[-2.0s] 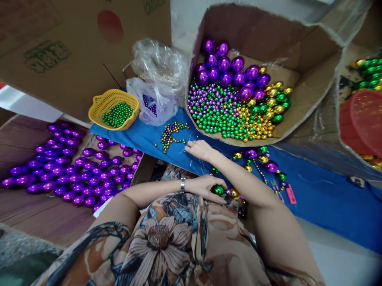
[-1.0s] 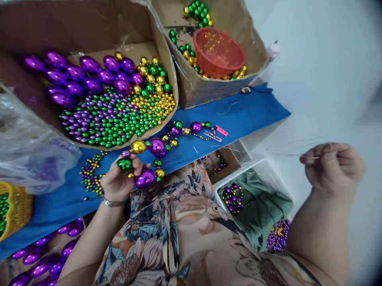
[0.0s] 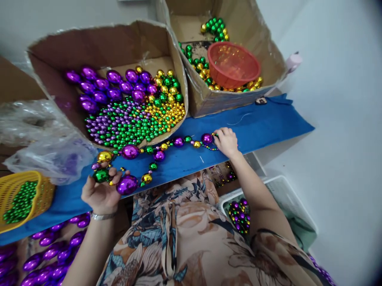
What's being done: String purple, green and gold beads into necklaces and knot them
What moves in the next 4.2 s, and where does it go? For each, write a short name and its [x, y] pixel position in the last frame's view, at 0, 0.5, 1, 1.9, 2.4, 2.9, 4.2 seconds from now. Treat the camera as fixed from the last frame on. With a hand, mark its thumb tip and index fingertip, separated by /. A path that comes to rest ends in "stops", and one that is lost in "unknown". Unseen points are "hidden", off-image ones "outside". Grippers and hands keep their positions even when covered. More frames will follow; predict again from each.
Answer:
purple, green and gold bead necklace: [152, 153] [157, 161] [177, 154] [193, 135] [182, 79] [212, 108] [180, 150]
left hand: [89, 174]/[104, 166] [84, 175]/[100, 166] [86, 175]/[93, 168] [117, 160]/[123, 154] [156, 160]/[154, 150] [143, 173]/[141, 169] [139, 179]/[132, 179]
right hand: [214, 139]/[213, 135] [207, 146]/[206, 145] [251, 99]/[250, 106] unknown

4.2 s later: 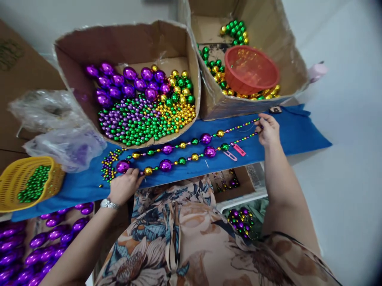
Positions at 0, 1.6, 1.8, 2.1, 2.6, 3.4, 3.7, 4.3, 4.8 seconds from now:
purple, green and gold bead necklace: [186, 152] [196, 150] [196, 149] [192, 150] [192, 150] [191, 150] stops
right hand: [259, 118]/[260, 116] [246, 133]/[249, 131] [247, 133]/[249, 129] [248, 134]/[250, 128] [248, 132]/[249, 128] [249, 132]/[250, 128] [250, 131]/[250, 128] stops

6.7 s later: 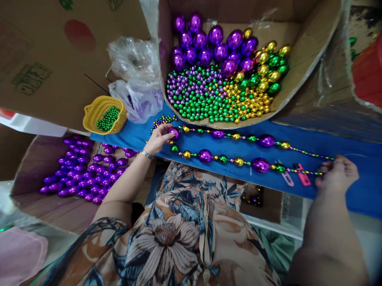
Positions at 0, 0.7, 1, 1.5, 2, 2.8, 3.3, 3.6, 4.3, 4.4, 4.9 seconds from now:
purple, green and gold bead necklace: [238, 149] [238, 149] [237, 152] [237, 154] [236, 154] [230, 153] [230, 153] [230, 152] [224, 149] stops
left hand: [176, 134]/[173, 127] [175, 137]/[173, 128] [172, 141]/[172, 129] [173, 141]/[171, 130] [172, 141]/[170, 130] [173, 139]/[171, 130] [176, 138]/[171, 126] [179, 137]/[175, 124] [242, 169]/[249, 159] [245, 166]/[252, 153] [247, 154]/[248, 145]
right hand: [334, 159]/[334, 157] [341, 163]/[343, 157] [352, 168]/[355, 163] [354, 171]/[357, 168] [351, 170]/[352, 166] [341, 167]/[341, 164] [335, 163]/[333, 164] [333, 163]/[331, 163] [331, 164]/[328, 164] stops

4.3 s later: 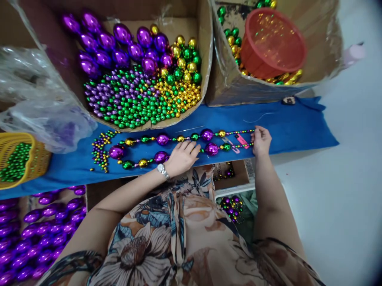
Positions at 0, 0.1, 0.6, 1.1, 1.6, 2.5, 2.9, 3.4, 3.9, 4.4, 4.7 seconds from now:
purple, green and gold bead necklace: [182, 145] [181, 145] [182, 146] [182, 146] [171, 147] stops
long beading needle: [190, 129] [190, 129] [190, 129] [190, 129] [190, 129] hidden hidden [194, 111] [186, 140] stops
length of white thread: [258, 118] [258, 118] [258, 118] [258, 118] [258, 118] [262, 117] [260, 117] [262, 126] [244, 127] stops
left hand: [198, 157]/[200, 147] [200, 153]/[201, 140] [200, 142]/[198, 134] [186, 136]/[188, 132] [179, 140]/[177, 138] [200, 126]/[203, 126] [201, 127]/[203, 124] [193, 121]/[195, 117] [185, 144]/[187, 141] stops
right hand: [256, 128]/[255, 127] [256, 128]/[255, 127] [257, 127]/[254, 127] [254, 128]/[249, 125] [245, 123]/[242, 119] [251, 122]/[250, 122] [248, 120]/[247, 121] [222, 159]/[221, 158] [199, 150]/[197, 151] [194, 149]/[193, 151] [195, 149]/[194, 150]

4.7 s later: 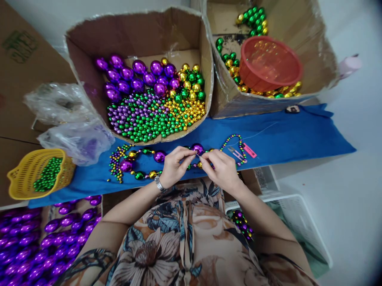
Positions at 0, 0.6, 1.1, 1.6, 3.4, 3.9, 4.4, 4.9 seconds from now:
long beading needle: [195, 153] [197, 157] [192, 154] [197, 153] hidden [217, 148] stops
length of white thread: [248, 137] [248, 137] [253, 143] [256, 136] hidden [257, 133] [256, 134] [252, 136]
left hand: [195, 157]/[197, 153] [195, 162]/[203, 157] [187, 158]/[193, 155] [191, 159]/[196, 154] [219, 171]/[219, 162] [223, 169]/[220, 162] [208, 168]/[210, 163] [164, 160]/[169, 153]
right hand: [202, 159]/[202, 161] [203, 158]/[199, 155] [282, 134]/[279, 138] [269, 133]/[269, 130] unknown

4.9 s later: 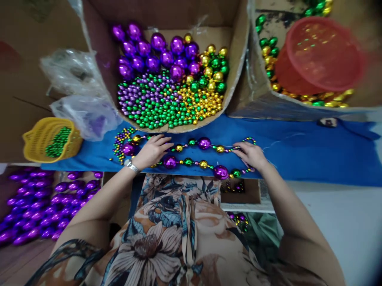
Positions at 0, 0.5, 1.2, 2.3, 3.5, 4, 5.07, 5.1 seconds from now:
long beading needle: [227, 148] [230, 149] [229, 150] [230, 150] [253, 142] [245, 147] [221, 145] [221, 145]
length of white thread: [272, 145] [283, 140] [279, 142] [279, 142] [281, 143] [282, 146] [280, 142] [280, 141]
left hand: [169, 151]/[175, 145] [166, 148]/[170, 141] [167, 146]/[167, 137] [165, 147]/[166, 136] [178, 127]/[180, 123] [200, 124]/[201, 124] [230, 172]/[232, 167] [231, 171]/[232, 165]
right hand: [235, 151]/[234, 147] [238, 150]/[237, 149] [237, 154]/[237, 152] [237, 154]/[236, 151] [266, 160]/[258, 154] [260, 165]/[253, 161] [231, 152]/[230, 149] [231, 151]/[230, 149]

